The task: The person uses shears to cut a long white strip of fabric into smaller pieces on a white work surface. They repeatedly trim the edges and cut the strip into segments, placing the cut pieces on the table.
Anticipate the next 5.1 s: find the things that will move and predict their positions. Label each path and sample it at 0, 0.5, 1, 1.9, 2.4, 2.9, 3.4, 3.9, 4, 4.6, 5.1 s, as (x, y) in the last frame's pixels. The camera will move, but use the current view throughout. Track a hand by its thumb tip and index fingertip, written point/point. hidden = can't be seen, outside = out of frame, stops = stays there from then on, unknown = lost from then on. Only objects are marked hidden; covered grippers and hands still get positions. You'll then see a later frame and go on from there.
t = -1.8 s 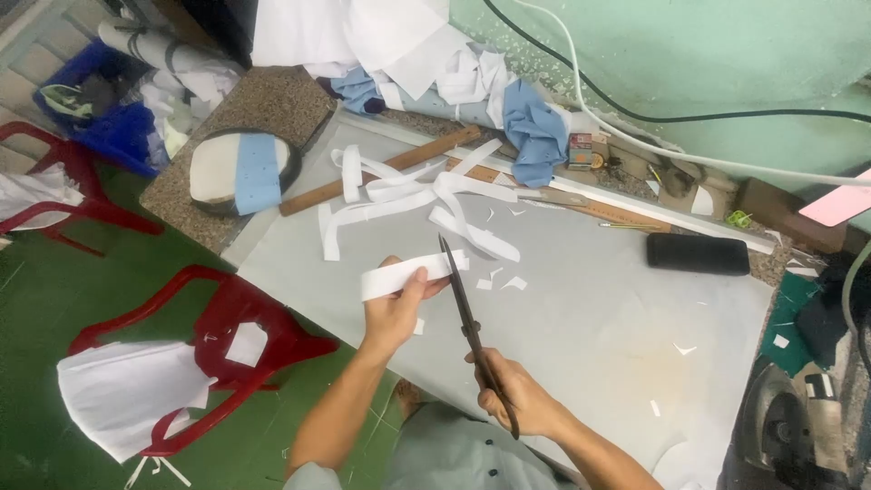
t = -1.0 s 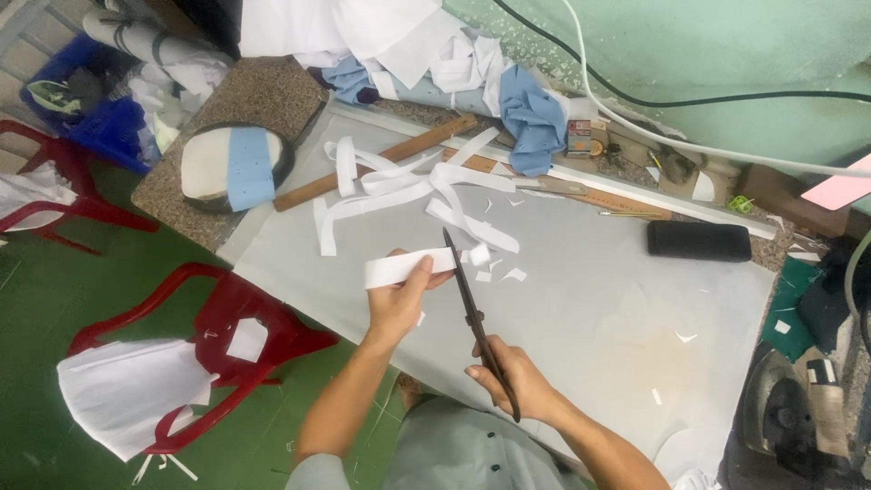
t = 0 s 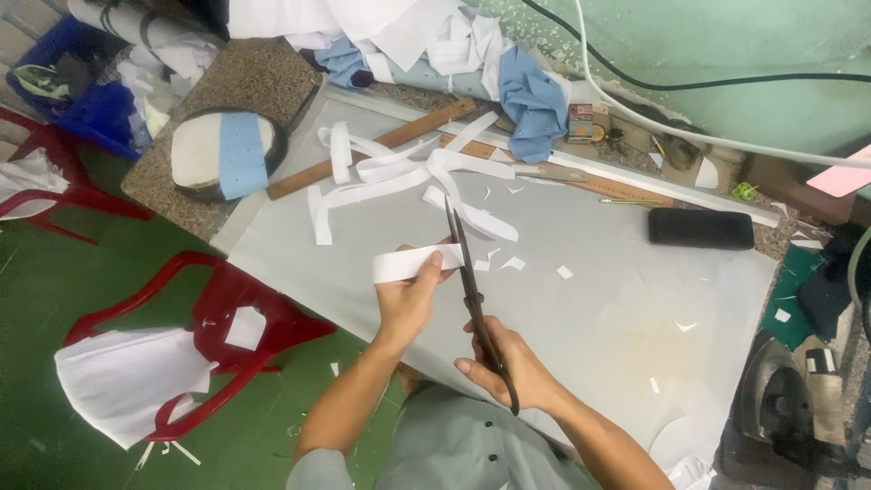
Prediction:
right hand: (460, 363)/(467, 337) (459, 362)/(466, 336) (459, 361)/(466, 337) (461, 360)/(468, 337) (461, 360)/(469, 338) (464, 358)/(471, 338) (467, 357)/(476, 339) (472, 355)/(480, 339) (473, 356)/(482, 339) (480, 356)/(488, 340) (481, 356)/(490, 341)

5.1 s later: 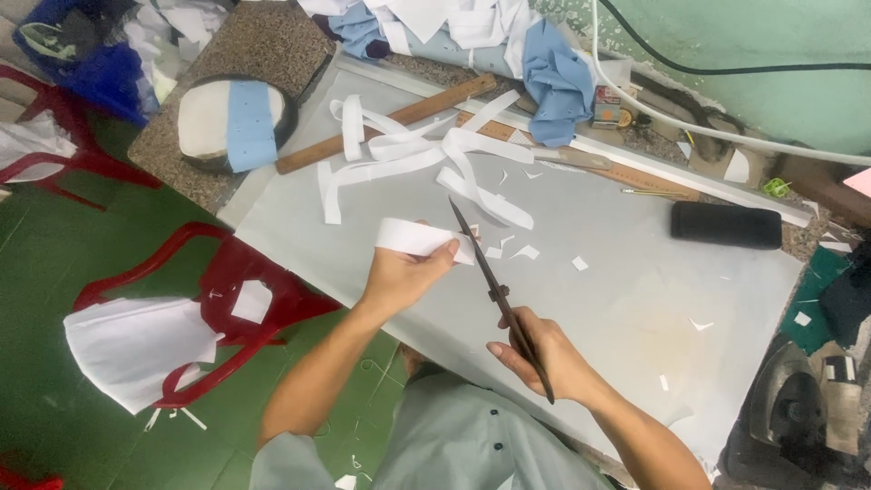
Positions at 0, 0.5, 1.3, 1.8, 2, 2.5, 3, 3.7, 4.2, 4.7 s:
large dark tailor's shears: (498, 294) (501, 296) (501, 299) (500, 301) (499, 302) (498, 303) (498, 305) (507, 282) (541, 256) (543, 237)
folded white fabric strip: (423, 240) (424, 237) (423, 234) (422, 232) (423, 231) (422, 230) (421, 230) (425, 229) (456, 282) (471, 267)
left hand: (454, 244)/(443, 254) (454, 246)/(445, 253) (454, 247)/(457, 252) (452, 248)/(448, 259) (450, 249)/(448, 258) (446, 251)/(462, 251) (446, 255)/(453, 248) (453, 249)/(456, 240) (398, 233)/(409, 231) (466, 288)/(464, 250)
right hand: (493, 348)/(502, 333) (497, 349)/(507, 336) (499, 350)/(509, 340) (500, 351)/(510, 342) (501, 352)/(510, 344) (500, 353)/(511, 345) (501, 353)/(510, 344) (500, 343)/(504, 328) (507, 317)/(522, 296) (510, 298)/(520, 280)

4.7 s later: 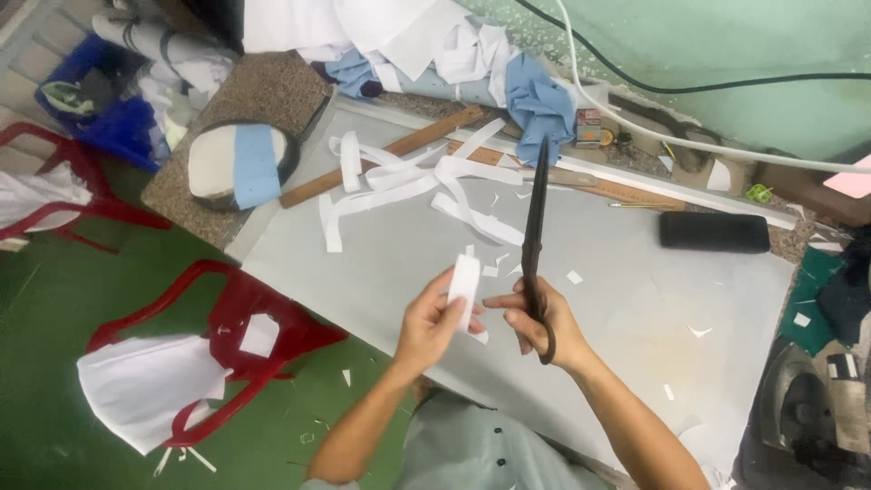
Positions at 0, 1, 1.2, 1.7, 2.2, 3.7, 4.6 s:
large dark tailor's shears: (531, 250) (482, 305) stops
folded white fabric strip: (464, 283) (450, 262) (447, 257) (449, 258) (450, 256) (448, 259) (458, 270)
left hand: (461, 303)/(457, 267) (435, 249)/(438, 263) (431, 241)/(436, 251) (434, 243)/(439, 254) (436, 245)/(438, 260) (432, 251)/(435, 258) (447, 261)/(445, 283)
right hand: (504, 311)/(513, 294) (487, 382)/(472, 344) (483, 376)/(475, 348) (478, 370)/(478, 346) (481, 372)/(482, 347) (481, 365)/(485, 350) (475, 375)/(475, 341)

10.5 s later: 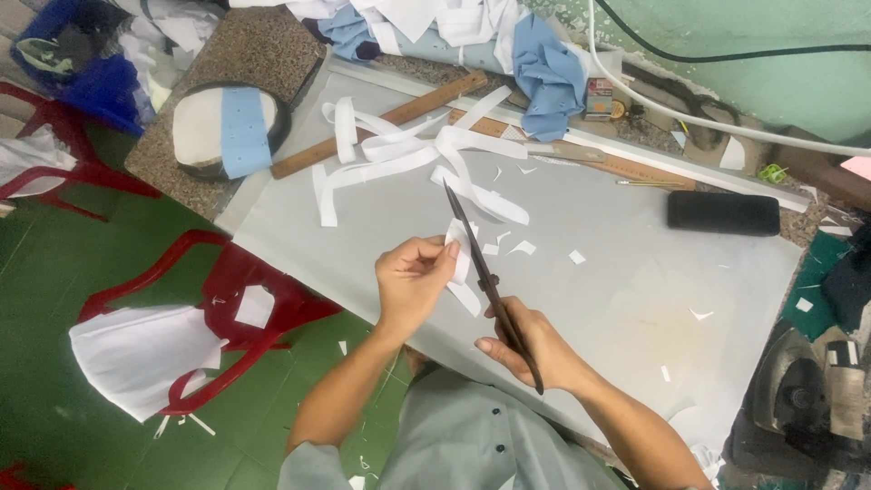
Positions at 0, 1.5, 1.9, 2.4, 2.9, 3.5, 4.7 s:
large dark tailor's shears: (489, 283) (491, 287) (491, 288) (490, 289) (488, 289) (582, 252) (505, 280)
folded white fabric strip: (460, 255) (451, 262) (447, 263) (443, 263) (441, 263) (515, 309) (447, 301)
left hand: (457, 247)/(453, 251) (450, 252)/(446, 252) (447, 254)/(444, 251) (444, 255)/(442, 251) (441, 253)/(440, 251) (512, 279)/(526, 274) (440, 388)/(438, 384)
right hand: (482, 346)/(486, 324) (489, 345)/(493, 328) (490, 345)/(495, 329) (490, 345)/(494, 331) (490, 344)/(495, 332) (524, 324)/(553, 288) (512, 325)/(519, 305)

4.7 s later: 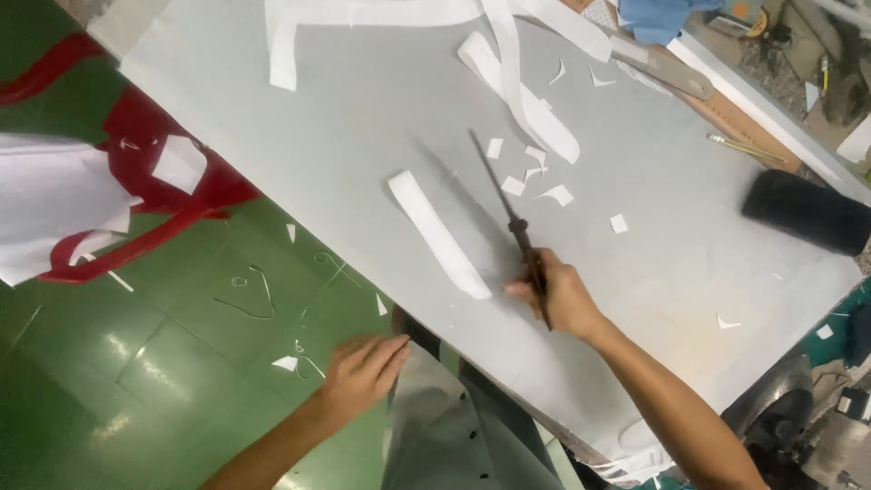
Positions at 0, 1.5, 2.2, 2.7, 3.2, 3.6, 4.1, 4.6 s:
large dark tailor's shears: (519, 227) (546, 379) (524, 365) (525, 361) (528, 366) (523, 362) (526, 362) (532, 357)
left hand: (406, 348)/(404, 341) (485, 343)/(478, 281) stops
right hand: (511, 288)/(525, 263) (555, 434)/(543, 433) (527, 419)/(519, 409) (523, 415)/(523, 411) (533, 419)/(528, 416) (521, 414)/(521, 414) (524, 414)/(527, 415) (538, 413)/(533, 403)

